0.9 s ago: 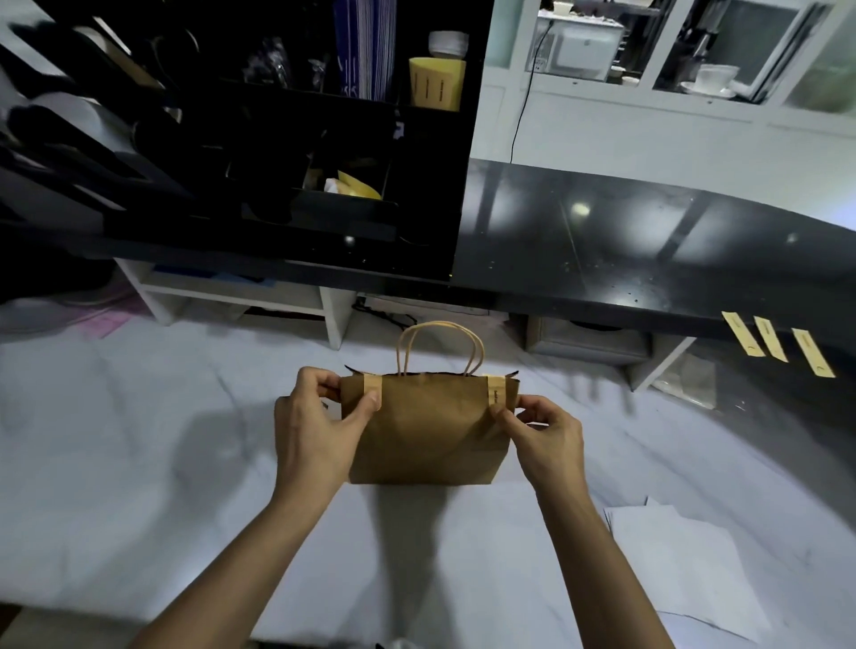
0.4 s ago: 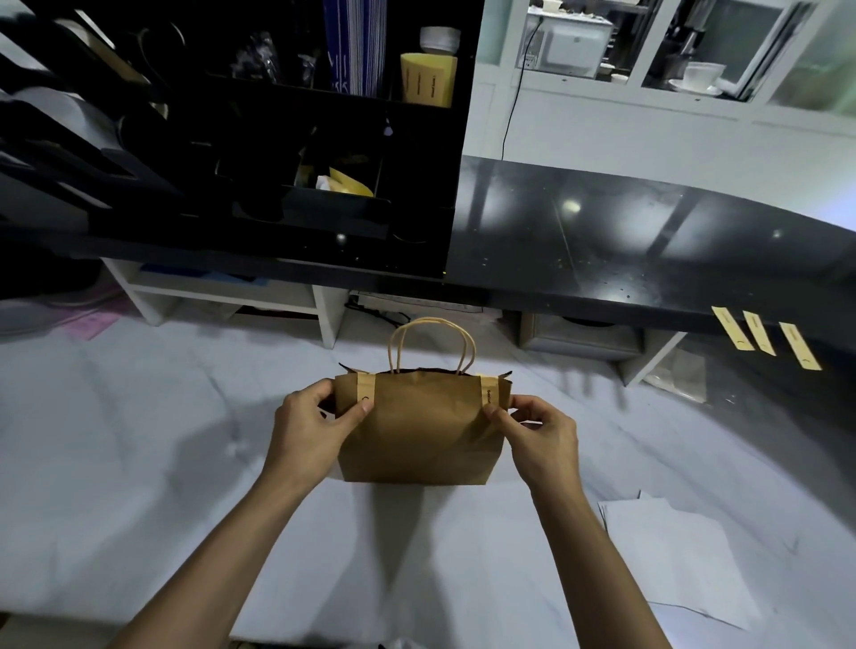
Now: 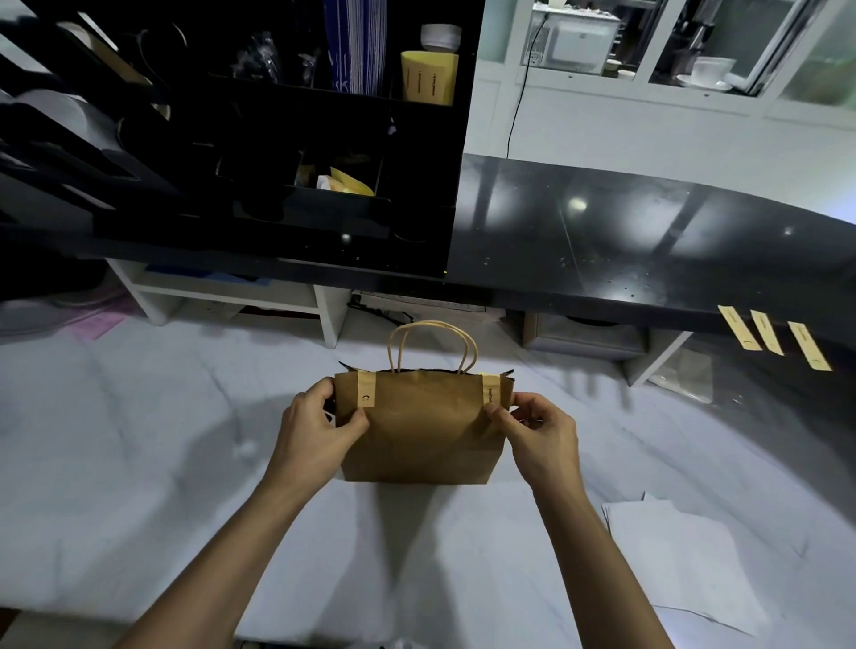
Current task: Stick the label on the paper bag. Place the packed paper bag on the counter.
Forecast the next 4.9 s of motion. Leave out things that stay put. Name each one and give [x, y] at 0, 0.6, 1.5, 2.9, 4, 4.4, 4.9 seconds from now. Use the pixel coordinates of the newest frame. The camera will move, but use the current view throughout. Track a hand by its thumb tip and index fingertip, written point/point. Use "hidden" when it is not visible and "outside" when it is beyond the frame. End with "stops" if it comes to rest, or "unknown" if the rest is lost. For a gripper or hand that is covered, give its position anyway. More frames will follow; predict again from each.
brown paper bag with two labels: [423, 427] [426, 427] [466, 445] outside hidden hidden hidden
left hand: [362, 411]/[357, 399] [375, 443]/[342, 404] [407, 434]/[396, 382] outside unknown
right hand: [492, 403]/[499, 403] [471, 434]/[497, 407] [525, 475]/[577, 444] outside unknown

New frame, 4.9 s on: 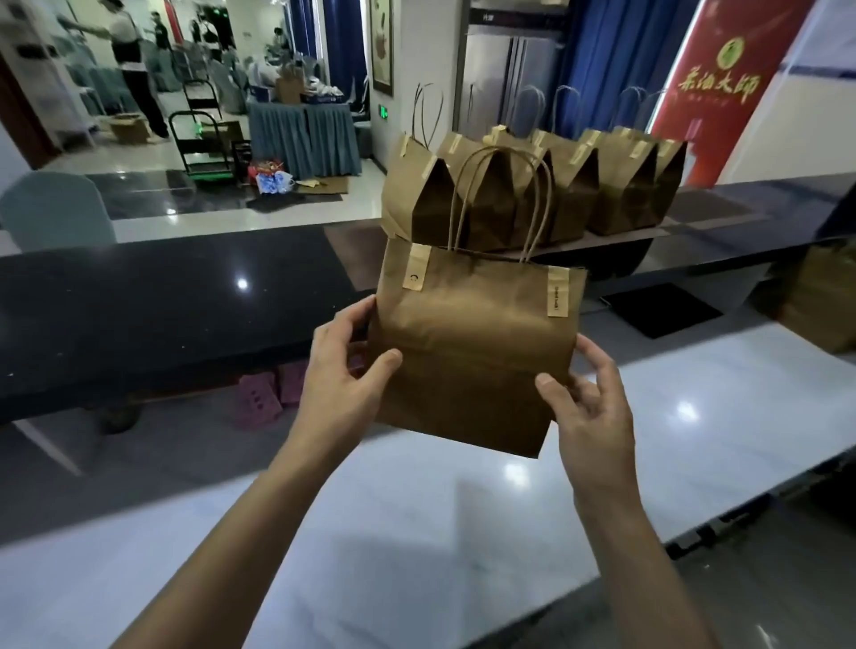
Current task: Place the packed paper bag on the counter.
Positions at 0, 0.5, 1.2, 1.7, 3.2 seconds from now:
brown paper bag with two labels: [472, 348] [438, 248] [402, 224] [402, 218] [375, 199]
left hand: [393, 345]/[378, 291] [376, 240]/[361, 201] [359, 222]/[340, 196] [392, 228]/[374, 205] [377, 230]/[359, 208]
right hand: [541, 372]/[569, 332] [490, 264]/[509, 233] [430, 260]/[444, 219] [399, 274]/[413, 233] [388, 250]/[410, 215]

